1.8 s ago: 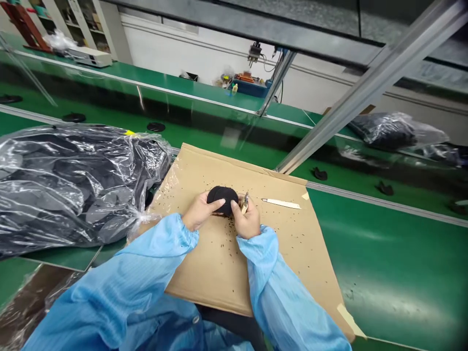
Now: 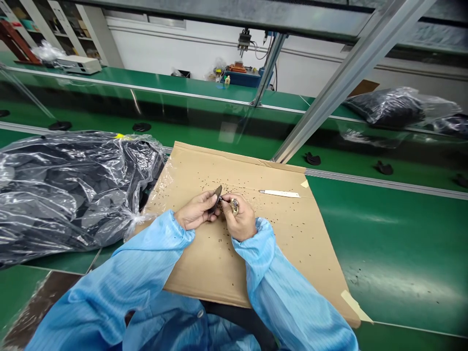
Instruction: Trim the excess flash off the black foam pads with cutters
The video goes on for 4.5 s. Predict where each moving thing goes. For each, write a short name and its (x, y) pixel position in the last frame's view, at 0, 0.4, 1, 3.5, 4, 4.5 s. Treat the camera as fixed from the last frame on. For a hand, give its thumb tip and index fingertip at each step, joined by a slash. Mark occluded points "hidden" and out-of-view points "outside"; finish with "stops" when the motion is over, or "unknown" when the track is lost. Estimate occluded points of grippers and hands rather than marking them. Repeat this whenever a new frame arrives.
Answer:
black foam pad: (216, 199) (214, 192) (202, 144) hidden hidden (181, 134)
cutters with cream handles: (235, 206) (249, 198) (252, 191) hidden hidden (235, 195)
left hand: (219, 196)/(222, 197) (217, 192)/(213, 185) (209, 149)/(207, 138) unknown
right hand: (225, 201)/(222, 200) (238, 192)/(238, 189) (246, 187)/(245, 185) unknown

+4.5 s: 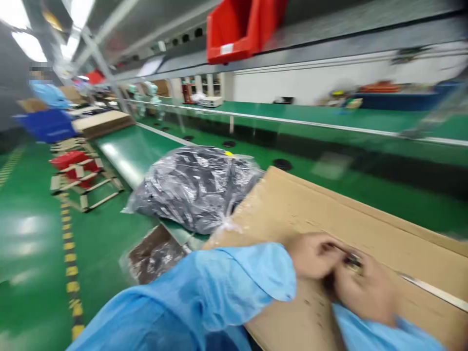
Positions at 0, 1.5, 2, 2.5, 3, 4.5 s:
cutters with cream handles: (353, 261) (347, 265) outside hidden hidden (354, 265)
black notched foam pad: outside outside hidden hidden hidden (329, 236)
left hand: (345, 250)/(353, 249) (343, 257)/(336, 249) (346, 255)/(331, 242) (351, 263)/(347, 253) (352, 262)/(352, 254) (329, 243)/(331, 245)
right hand: (335, 251)/(330, 244) (340, 264)/(336, 253) outside unknown

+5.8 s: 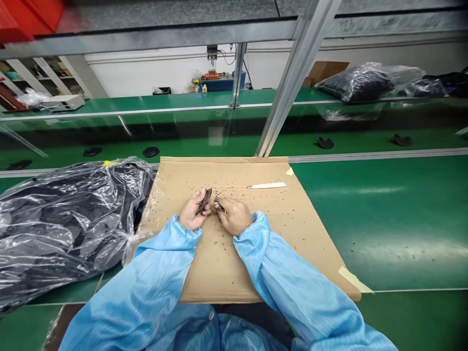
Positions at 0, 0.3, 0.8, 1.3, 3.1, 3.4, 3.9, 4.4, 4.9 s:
cutters with cream handles: (219, 207) (216, 209) (216, 211) (217, 210) (144, 216) (138, 224) (202, 179) (232, 198) (233, 196)
black notched foam pad: (205, 201) (206, 202) (209, 206) (210, 204) hidden hidden (203, 193) (204, 188) (200, 187)
black oval foam pad: hidden hidden hidden hidden hidden hidden (187, 180) (219, 193) (213, 192)
right hand: (218, 208)/(214, 204) (216, 211)/(213, 206) (219, 214)/(215, 213) (218, 211)/(217, 212) (144, 218)/(145, 217) (138, 222)/(138, 223) (189, 180)/(190, 170) (223, 194)/(222, 190) (226, 195)/(222, 187)

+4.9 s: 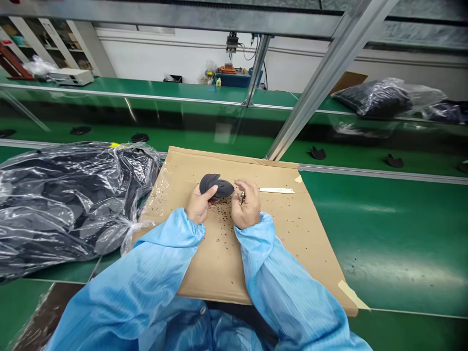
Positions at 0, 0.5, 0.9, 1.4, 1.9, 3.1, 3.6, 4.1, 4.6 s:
cutters with cream handles: (242, 196) (245, 193) (242, 194) (240, 196) (240, 206) (239, 220) (231, 214) stops
black notched foam pad: (209, 182) (219, 190) (222, 194) (219, 189) (223, 198) (225, 197) (220, 191) stops
black oval foam pad: (222, 189) (232, 190) (227, 197) (223, 192) (226, 200) (227, 199) (221, 192) stops
left hand: (218, 186)/(215, 179) (227, 194)/(223, 185) (228, 197)/(225, 186) (222, 191)/(220, 182) (226, 201)/(227, 196) (225, 200)/(226, 194) (219, 192)/(221, 189) (219, 189)/(224, 191) (218, 189)/(225, 191)
right hand: (236, 194)/(232, 185) (238, 188)/(238, 182) (233, 189)/(235, 183) (229, 190)/(229, 190) (224, 202)/(238, 211) (224, 197)/(238, 211) (218, 204)/(224, 196) (223, 200)/(220, 196) (223, 201)/(218, 196)

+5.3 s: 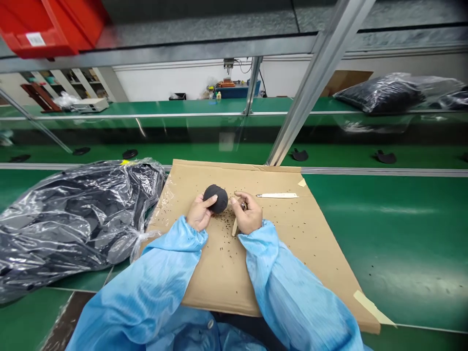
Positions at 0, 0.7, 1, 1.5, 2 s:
cutters with cream handles: (239, 214) (237, 206) stops
black notched foam pad: (215, 198) (198, 153) stops
black oval foam pad: (216, 199) (198, 153) stops
left hand: (218, 196)/(215, 190) (214, 177)/(208, 161) (188, 287)/(196, 250) (189, 295)/(192, 256) (187, 295)/(186, 254)

